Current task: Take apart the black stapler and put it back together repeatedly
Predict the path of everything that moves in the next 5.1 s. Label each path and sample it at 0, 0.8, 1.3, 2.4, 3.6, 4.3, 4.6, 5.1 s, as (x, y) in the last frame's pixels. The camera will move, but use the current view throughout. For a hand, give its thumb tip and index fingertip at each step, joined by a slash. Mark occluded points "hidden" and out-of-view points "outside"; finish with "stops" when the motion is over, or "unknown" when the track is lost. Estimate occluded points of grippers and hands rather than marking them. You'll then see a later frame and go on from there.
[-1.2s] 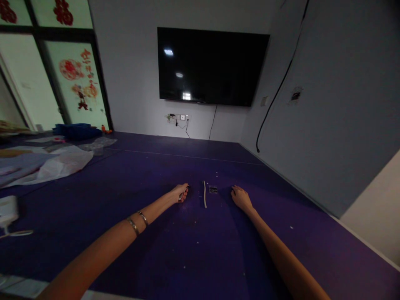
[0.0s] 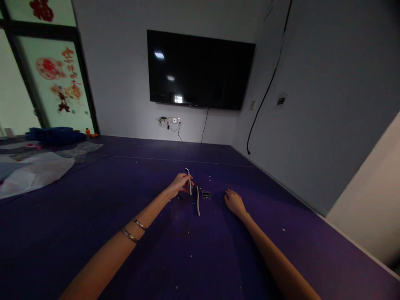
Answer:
white toothbrush: (198, 201) (198, 201) (198, 200) (217, 175) (212, 182) (212, 183) (213, 184) (215, 182)
left hand: (191, 176)/(192, 179) (195, 181)/(189, 181) (197, 183)/(191, 183) (197, 189)/(191, 187) (201, 192)/(195, 190) stops
right hand: (226, 195)/(225, 192) (229, 196)/(224, 192) (201, 197)/(203, 199) (221, 179)/(215, 178) (217, 184)/(212, 182) stops

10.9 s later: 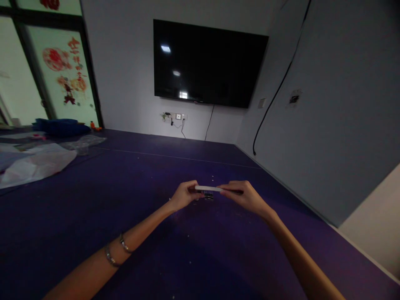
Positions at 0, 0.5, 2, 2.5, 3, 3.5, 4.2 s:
white toothbrush: (218, 189) (226, 178) (213, 197) (210, 204) (210, 206) (212, 204) (213, 211)
left hand: (205, 196)/(199, 194) (205, 195)/(199, 194) (200, 189)/(201, 187) (200, 190)/(201, 187) (201, 192)/(201, 189) (202, 193)/(202, 189) (204, 195)/(203, 191)
right hand: (223, 191)/(217, 187) (229, 184)/(223, 179) (212, 201)/(212, 191) (209, 203)/(209, 193) (210, 204)/(211, 193) (211, 205)/(211, 193) (212, 208)/(212, 197)

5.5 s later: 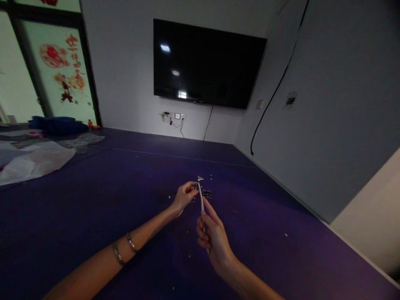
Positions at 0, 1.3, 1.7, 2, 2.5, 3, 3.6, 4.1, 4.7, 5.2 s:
white toothbrush: (202, 212) (210, 191) (210, 191) (210, 189) (218, 188) (219, 179) (214, 193) (217, 187) (209, 193) (199, 206)
left hand: (200, 190)/(199, 186) (198, 188)/(197, 197) (197, 188)/(194, 197) (199, 189)/(196, 198) (198, 185)/(198, 195) (199, 189)/(199, 193) (202, 194)/(203, 197) (200, 192)/(199, 197) (198, 184)/(197, 192) (200, 188)/(198, 192)
right hand: (203, 211)/(202, 200) (211, 193)/(209, 201) (211, 193)/(208, 201) (212, 192)/(209, 200) (220, 184)/(213, 187) (221, 176)/(223, 189) (215, 190)/(220, 199) (219, 187)/(222, 195) (206, 185)/(203, 188) (197, 193)/(195, 200)

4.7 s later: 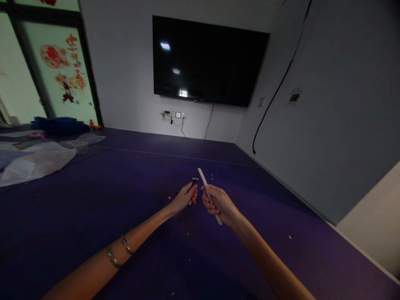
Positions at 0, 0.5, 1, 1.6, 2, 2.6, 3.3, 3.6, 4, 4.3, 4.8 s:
white toothbrush: (209, 194) (199, 208) (201, 205) (198, 209) (199, 207) (197, 211) (197, 211) (207, 184) (204, 185) stops
black and silver razor-like handle: (193, 187) (193, 187) (194, 187) (192, 186) (193, 185) (192, 186) (191, 184) (189, 188) (192, 194) stops
right hand: (206, 187)/(203, 189) (197, 195)/(195, 202) (199, 195)/(196, 203) (197, 196)/(195, 204) (198, 196)/(195, 204) (198, 198)/(195, 205) (199, 197)/(195, 203) (205, 179)/(203, 181) (203, 183)/(207, 193) stops

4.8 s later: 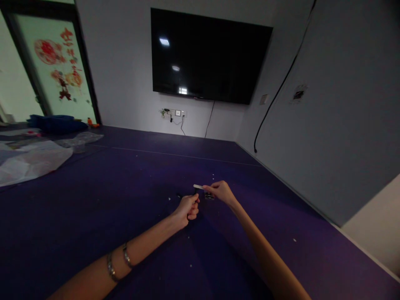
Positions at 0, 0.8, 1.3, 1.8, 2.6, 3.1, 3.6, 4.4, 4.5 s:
white toothbrush: (205, 188) (208, 188) (208, 187) (209, 186) (215, 175) (204, 209) stops
black and silver razor-like handle: (195, 196) (196, 195) (195, 195) (197, 194) (191, 182) (187, 176) (189, 179) (190, 182) (190, 182)
left hand: (199, 193)/(198, 200) (198, 193)/(198, 199) (199, 193)/(198, 200) (201, 193)/(199, 200) (197, 182)/(195, 189) (193, 176)/(191, 183) (195, 179)/(193, 186) (196, 184)/(194, 191) (196, 184)/(194, 191)
right hand: (205, 186)/(210, 195) (208, 186)/(214, 195) (207, 185)/(214, 194) (206, 184)/(214, 194) (215, 177)/(212, 177) (205, 197)/(206, 199) (204, 194)/(208, 198) (211, 194)/(209, 193) (211, 194)/(210, 194)

